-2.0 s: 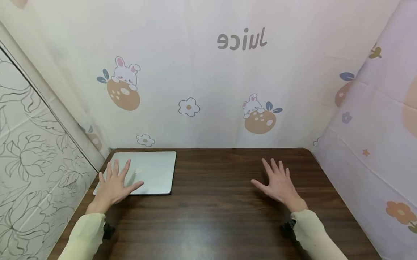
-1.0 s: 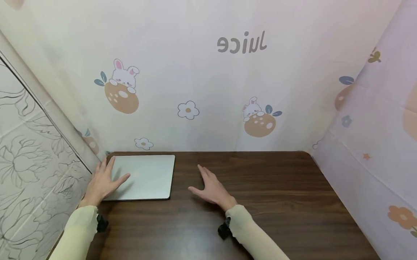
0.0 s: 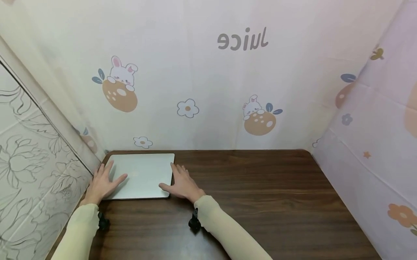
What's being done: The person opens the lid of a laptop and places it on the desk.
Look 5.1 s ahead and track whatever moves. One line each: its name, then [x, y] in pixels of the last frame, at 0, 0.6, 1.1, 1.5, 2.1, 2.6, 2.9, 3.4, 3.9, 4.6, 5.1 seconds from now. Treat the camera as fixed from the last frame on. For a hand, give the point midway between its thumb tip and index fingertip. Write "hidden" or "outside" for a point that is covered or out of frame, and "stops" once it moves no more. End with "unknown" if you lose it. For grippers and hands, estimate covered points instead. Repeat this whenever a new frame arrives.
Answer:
silver laptop: [137, 175] [137, 175] [137, 175] [139, 176] [144, 177] [148, 179] [150, 179] [155, 181] [159, 182] [163, 184] [168, 184]
left hand: [123, 168] [125, 171] [127, 173] [130, 175] [134, 176] [138, 178] [141, 178] [146, 180] [151, 181] [156, 182] [159, 183]
right hand: [171, 174] [166, 177] [166, 179] [167, 180] [170, 180] [174, 181] [177, 182] [182, 184] unknown

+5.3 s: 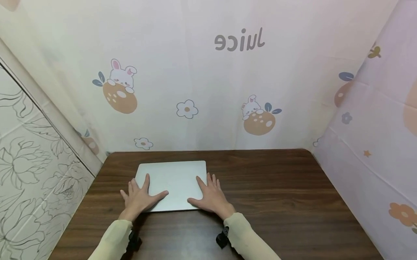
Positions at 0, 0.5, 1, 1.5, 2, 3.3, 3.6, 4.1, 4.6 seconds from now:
silver laptop: [169, 185] [173, 185] [177, 186] [176, 187] [176, 187] [181, 187] [182, 187] [183, 187] [185, 187]

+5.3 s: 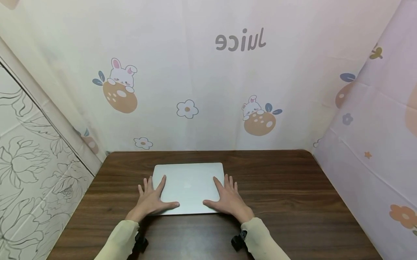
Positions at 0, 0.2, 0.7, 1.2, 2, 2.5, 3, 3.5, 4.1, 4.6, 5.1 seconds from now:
silver laptop: [188, 188] [189, 188] [191, 188] hidden hidden [196, 189] [197, 189] [198, 189] [200, 189] [201, 190] [203, 190]

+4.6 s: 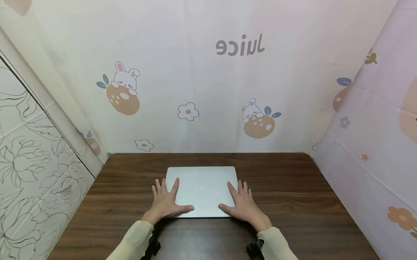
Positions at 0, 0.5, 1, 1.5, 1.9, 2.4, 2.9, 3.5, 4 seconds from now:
silver laptop: [201, 191] [203, 191] [205, 192] [207, 192] [208, 193] [210, 193] [211, 193] stops

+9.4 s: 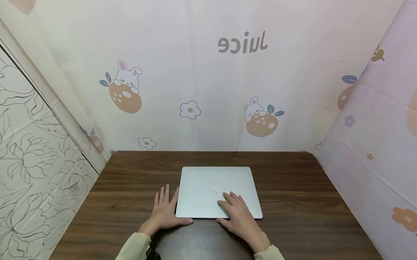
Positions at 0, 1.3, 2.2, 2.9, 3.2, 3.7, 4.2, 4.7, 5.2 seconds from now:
right hand: [224, 213] [224, 217] [223, 213] [223, 205] [224, 202] [223, 195] [223, 190] [223, 184] [223, 181]

